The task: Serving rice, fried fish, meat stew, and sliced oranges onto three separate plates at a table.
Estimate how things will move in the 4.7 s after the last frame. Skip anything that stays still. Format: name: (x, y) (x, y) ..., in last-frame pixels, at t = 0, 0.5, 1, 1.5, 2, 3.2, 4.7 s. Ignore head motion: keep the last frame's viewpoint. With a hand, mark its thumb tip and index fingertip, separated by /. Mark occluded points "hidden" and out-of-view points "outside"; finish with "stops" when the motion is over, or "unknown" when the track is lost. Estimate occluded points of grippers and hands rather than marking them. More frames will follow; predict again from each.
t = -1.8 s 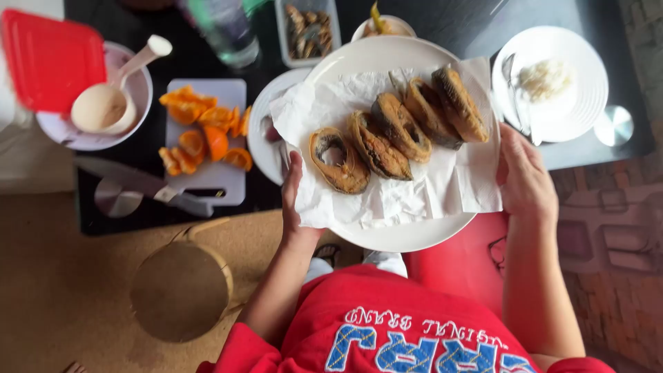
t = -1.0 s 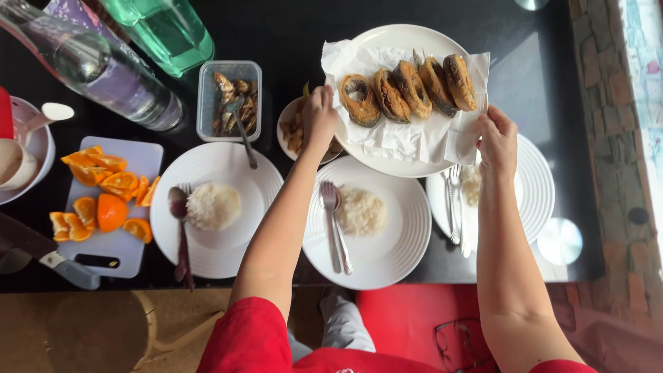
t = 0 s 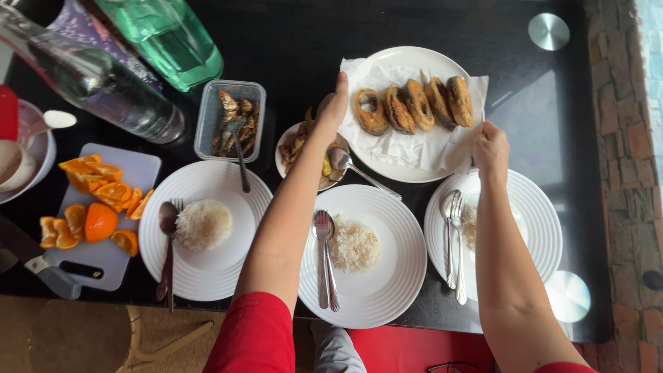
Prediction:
white platter lined with paper towel: (411, 114) (387, 114) stops
ring-shaped fried fish steak: (370, 111) (351, 100) stops
fried fish steak: (398, 110) (319, 118) stops
golden fried fish steak: (418, 105) (337, 115) stops
metal tongs: hidden hidden hidden hidden hidden outside (419, 219)
small bowl of meat stew: (309, 156) (309, 156) (274, 153) (278, 150) (279, 147) (311, 165) (311, 165)
metal serving spoon: (358, 172) (358, 172) (342, 162) (332, 156) (326, 155) (350, 179) (350, 179)
left hand: (343, 75)/(339, 98) (319, 113)/(316, 111) (251, 135)/(252, 126) (253, 119)/(256, 128) (255, 121)/(257, 132) outside (422, 265)/(427, 244)
right hand: (484, 136)/(474, 132) (422, 153)/(427, 124) (375, 177)/(370, 171) (335, 167)/(331, 160) (327, 166)/(323, 157) (31, 323)/(48, 309) (415, 283)/(449, 257)

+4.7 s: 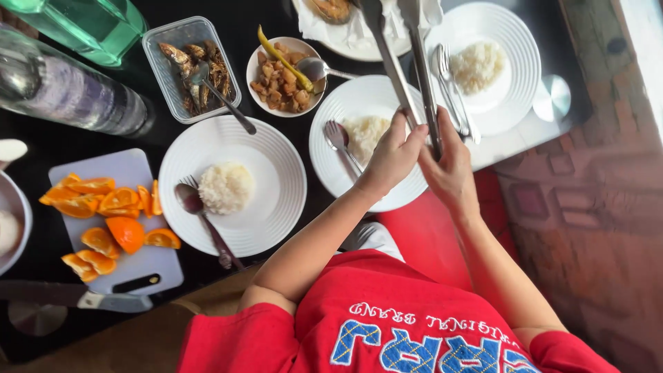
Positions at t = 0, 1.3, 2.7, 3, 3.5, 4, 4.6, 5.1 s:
ring-shaped fried fish steak: (329, 8) (329, 8) (329, 2) (332, 0) (400, 86) (394, 107) (406, 117) (402, 121)
metal tongs: (407, 67) (354, 47) (364, 29) (371, 33) (464, 134) (458, 147) (460, 163) (450, 170)
left hand: (420, 126)/(416, 107) (305, 24)/(296, 23) (316, 30)/(316, 6) (311, 30)/outside (316, 91)/(308, 52) (327, 104)/(323, 68) (330, 110)/(328, 75) (335, 113)/(333, 79)
right hand: (419, 146)/(442, 107) (407, 107)/(406, 60) (408, 92)/(411, 51) (418, 91)/(418, 55) (508, 190)/(516, 152) (509, 187)/(500, 167) (515, 205)/(502, 185) (491, 224)/(484, 199)

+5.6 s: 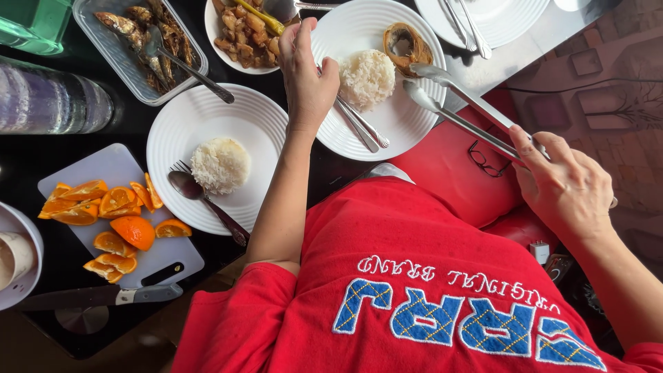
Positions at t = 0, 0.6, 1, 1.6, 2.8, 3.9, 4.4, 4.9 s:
metal tongs: (471, 112) (485, 72) outside outside outside outside outside outside
left hand: (324, 61)/(312, 20) (281, 19)/outside outside outside outside outside outside outside
right hand: (520, 167)/(514, 132) (513, 121)/(522, 71) (396, 19)/outside outside (422, 3)/outside (619, 14)/outside (653, 15)/outside outside

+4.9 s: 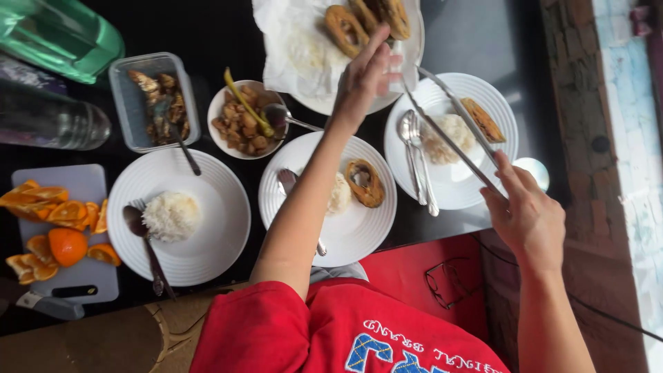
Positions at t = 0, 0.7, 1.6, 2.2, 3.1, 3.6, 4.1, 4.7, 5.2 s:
golden fried fish steak: (346, 31) (346, 31) (349, 27) (331, 44) (226, 220) (198, 237) (176, 240) stops
metal tongs: (456, 130) (398, 92) (407, 85) (405, 113) (308, 243) (296, 252) (297, 249) (326, 215) (360, 90)
left hand: (368, 46)/(360, 13) (343, 85)/(323, 49) (342, 92)/(323, 44) (318, 79)/(284, 51) (123, 259)/(124, 226) (159, 279)/(159, 255) (156, 274)/(153, 250) (216, 233)/(213, 198) (302, 125)/(296, 106)
right hand: (485, 191)/(499, 153) (418, 144)/(422, 104) (425, 136)/(426, 100) (414, 162)/(417, 126) (299, 329)/(314, 293) (273, 334)/(291, 298) (276, 333)/(300, 299) (307, 298)/(327, 266) (361, 162)/(376, 135)

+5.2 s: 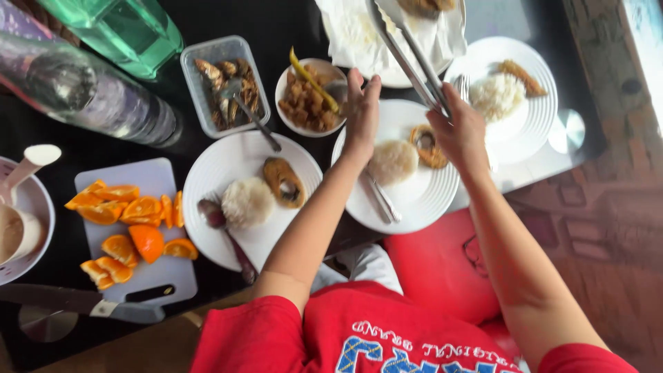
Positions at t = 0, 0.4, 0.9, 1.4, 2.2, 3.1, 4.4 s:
metal tongs: (409, 54) outside (391, 13) (417, 159) stops
orange wedge: (178, 209) (178, 209) (178, 209) (178, 209) (178, 209) (178, 209) (251, 202)
left hand: (374, 77)/(356, 67) (372, 73)/(348, 66) (373, 71)/(348, 66) (375, 66)/(346, 66) (364, 75)/(355, 68) (205, 263)/(166, 262) (285, 239)/(260, 220)
right hand: (431, 112)/(445, 83) (396, 64)/(408, 30) (382, 81)/(414, 26) (379, 86)/(416, 29) (372, 88)/(396, 43) (266, 224)/(250, 216) (270, 204)/(248, 178)

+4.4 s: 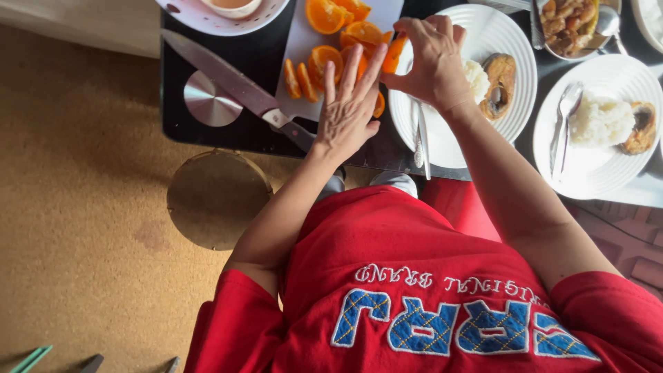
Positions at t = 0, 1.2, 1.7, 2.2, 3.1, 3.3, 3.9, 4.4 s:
orange wedge: (394, 54) hidden (494, 56) stops
orange wedge: (378, 105) (378, 105) (383, 122) (436, 69) (459, 46) (457, 49) (447, 56) (443, 58)
left hand: (376, 123)/(373, 86) (378, 127)/(372, 113) (376, 125)/(372, 117) (441, 80)/(426, 69) (455, 38)/(452, 43) (456, 36)/(446, 45) (432, 64)/(434, 53) (428, 58)/(432, 49)

